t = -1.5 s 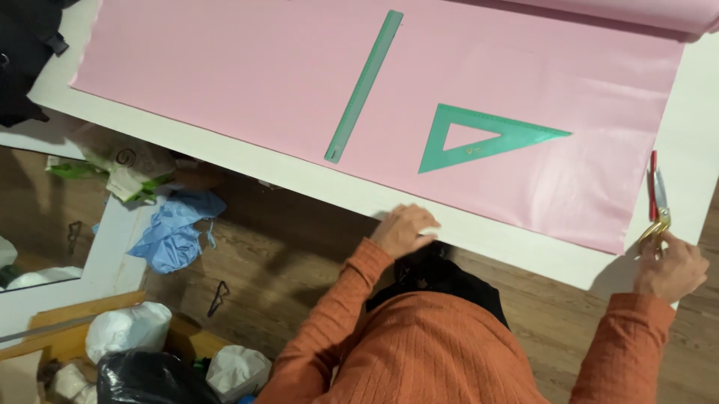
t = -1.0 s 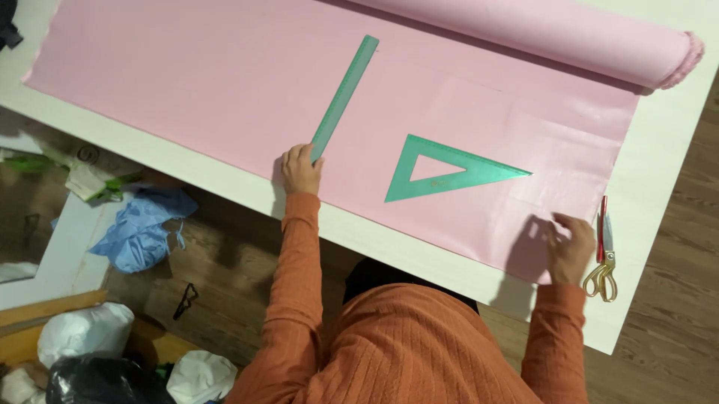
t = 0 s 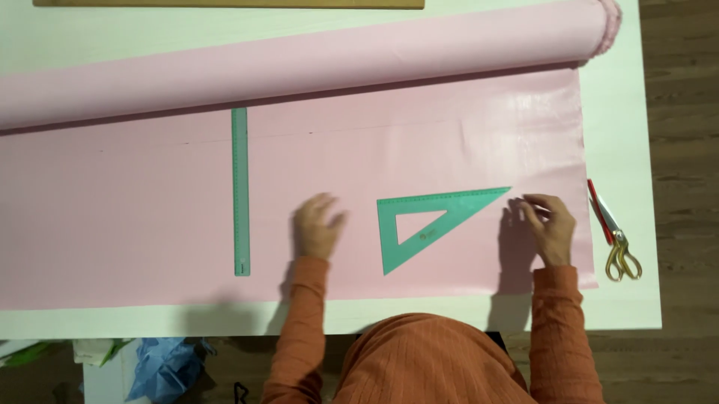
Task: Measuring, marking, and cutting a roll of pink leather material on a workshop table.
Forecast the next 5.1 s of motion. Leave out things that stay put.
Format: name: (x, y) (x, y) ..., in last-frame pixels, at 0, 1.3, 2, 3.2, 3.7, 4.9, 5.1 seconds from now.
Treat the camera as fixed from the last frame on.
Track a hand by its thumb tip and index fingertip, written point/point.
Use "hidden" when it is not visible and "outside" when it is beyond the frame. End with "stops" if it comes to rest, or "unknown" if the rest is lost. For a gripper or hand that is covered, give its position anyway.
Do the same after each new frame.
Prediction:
green triangular set square: (427, 221) (424, 205) (424, 200) (462, 210) (480, 237) (513, 248) (516, 248)
gold-handled scissors: (617, 238) (617, 238) (617, 238) (306, 176) stops
red pencil: (600, 211) (594, 201) (681, 156) (348, 162) (534, 221) (662, 248) (657, 245)
left hand: (342, 214)/(333, 201) (410, 221)/(399, 195) (412, 231)/(402, 196) (430, 267)/(425, 235) (452, 281)/(459, 241) (482, 293)/(474, 242) (488, 292)/(478, 251)
right hand: (519, 206)/(523, 196) (596, 190)/(611, 193) (663, 156)/(671, 155) (316, 177)/(311, 168) (508, 222)/(514, 210) (587, 250)/(598, 224) (585, 246)/(595, 219)

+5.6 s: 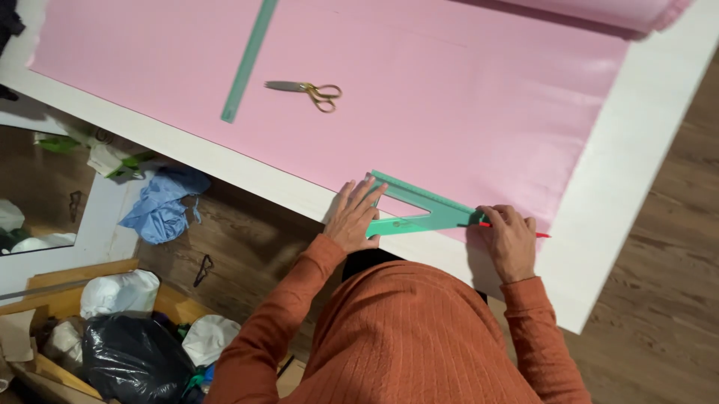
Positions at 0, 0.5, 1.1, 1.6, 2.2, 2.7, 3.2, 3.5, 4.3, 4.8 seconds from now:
green straight ruler: (252, 50) (252, 50) (267, 28) (245, 18) (426, 175) (429, 216) (428, 198) (430, 198) (434, 201) (439, 209)
green triangular set square: (413, 210) (324, 119) outside outside hidden hidden hidden hidden hidden hidden
red pencil: (511, 229) (418, 143) outside outside (538, 190) (528, 265) (530, 267) (535, 269) (587, 266) (389, 169)
left hand: (373, 232)/(369, 223) (282, 127)/(275, 107) (249, 101)/(238, 87) (238, 92)/(230, 82) (356, 190)/(352, 177) (360, 196)/(353, 173) (359, 180)/(346, 161) (361, 179)/(348, 163) (355, 181)/(349, 166) (355, 182)/(355, 174)
right hand: (481, 226)/(483, 208) (396, 145)/(396, 145) outside outside (520, 172)/(520, 163) (501, 264)/(527, 254) (504, 244)/(523, 235) (506, 245)/(523, 235) (629, 275)/(582, 246) (374, 169)/(379, 168)

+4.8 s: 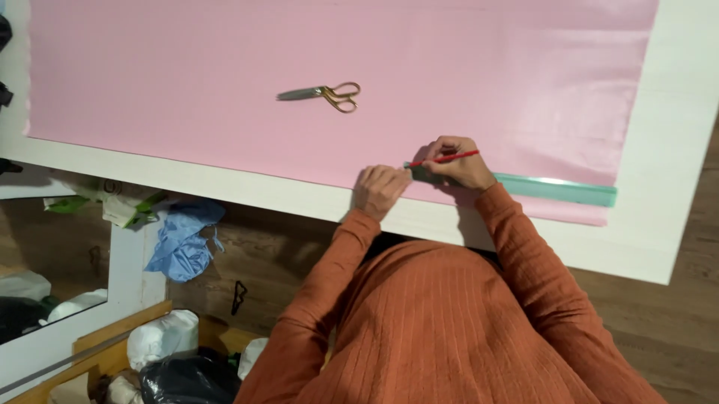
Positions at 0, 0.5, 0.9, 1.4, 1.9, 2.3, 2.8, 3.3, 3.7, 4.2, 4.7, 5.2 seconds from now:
green straight ruler: (510, 185) (470, 180) (464, 180) (466, 184) (476, 182) (486, 184) (486, 183) (483, 182) (469, 182) (464, 182) stops
red pencil: (445, 158) (441, 159) (441, 157) (453, 150) (476, 134) (480, 135) (481, 134) (480, 133) (457, 146) (443, 158) stops
right hand: (429, 162)/(434, 159) (422, 163)/(433, 160) (422, 161)/(434, 158) (430, 153)/(441, 152) (456, 128)/(469, 134) (461, 128)/(473, 134) (463, 127)/(474, 133) (461, 126)/(472, 133) (438, 147)/(447, 146) (423, 162)/(435, 160) stops

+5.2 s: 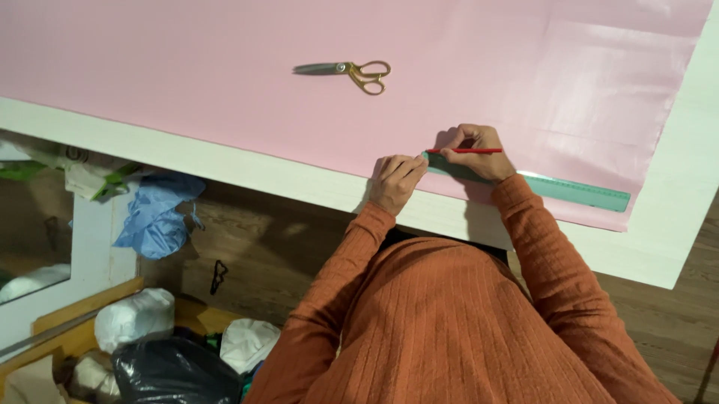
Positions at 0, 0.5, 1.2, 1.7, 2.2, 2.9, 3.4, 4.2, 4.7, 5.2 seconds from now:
green straight ruler: (528, 184) (526, 184) (530, 185) (552, 182) (552, 182) (318, 160) (251, 125) (250, 132) (267, 136) (262, 132)
gold-handled scissors: (346, 71) (346, 71) (346, 71) (377, 76) (502, 69) stops
red pencil: (465, 150) (465, 150) (493, 144) (584, 233) (537, 262) (400, 216) (384, 202) stops
left hand: (421, 171)/(424, 163) (421, 171)/(424, 163) (417, 168)/(418, 160) (347, 80)/(352, 66) (504, 153)/(520, 136) (305, 162)/(325, 153) (260, 158)/(260, 135) (255, 163)/(255, 137) stops
right hand: (443, 151)/(456, 151) (443, 151)/(456, 151) (466, 139)/(470, 140) (572, 209)/(554, 203) (546, 243)/(536, 228) (415, 198)/(407, 176) (404, 185)/(399, 163) stops

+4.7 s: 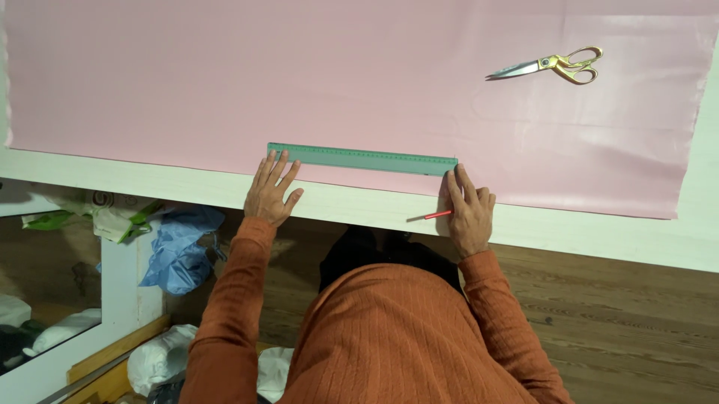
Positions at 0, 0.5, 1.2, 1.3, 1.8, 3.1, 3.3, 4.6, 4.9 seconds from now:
green straight ruler: (363, 159) (359, 156) (305, 157) (288, 159) (227, 155) (220, 166) (242, 169) (227, 161) (232, 166)
red pencil: (439, 214) (441, 214) (416, 151) (361, 139) (323, 136) (345, 119) (350, 119) (373, 173) (363, 142)
left hand: (302, 189)/(299, 162) (304, 191)/(298, 162) (318, 192)/(309, 157) (320, 196)/(313, 160) (317, 204)/(316, 166) (315, 200)/(315, 166) (319, 197)/(317, 165) stops
right hand: (453, 191)/(452, 171) (457, 191)/(452, 170) (404, 139)/(390, 146) (334, 137)/(338, 139) (298, 143)/(307, 139) (320, 118)/(329, 120) (327, 109)/(331, 110) (344, 171)/(356, 151) (358, 124)/(349, 128)

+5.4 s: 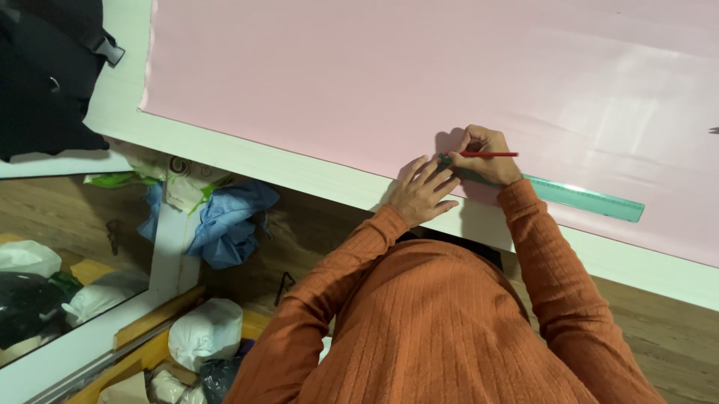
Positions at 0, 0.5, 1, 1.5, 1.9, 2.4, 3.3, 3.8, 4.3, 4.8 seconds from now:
green straight ruler: (540, 189) (541, 188) (542, 187) (542, 189) (544, 185) (543, 187) (377, 150) (360, 146) stops
red pencil: (484, 154) (483, 154) (484, 152) (485, 154) (487, 152) (494, 147) (484, 236) (439, 220) (439, 222) (435, 225)
left hand: (457, 205)/(456, 180) (456, 204)/(455, 180) (457, 205)/(456, 179) (459, 203)/(458, 180) (460, 205)/(459, 181) (461, 207)/(461, 179) (322, 167)/(307, 145) (301, 157)/(290, 138) stops
right hand: (452, 154)/(464, 152) (451, 153)/(465, 152) (452, 151)/(466, 151) (455, 152)/(468, 153) (454, 153)/(468, 152) (461, 147)/(473, 147) (482, 220)/(484, 193) (456, 199)/(442, 176) stops

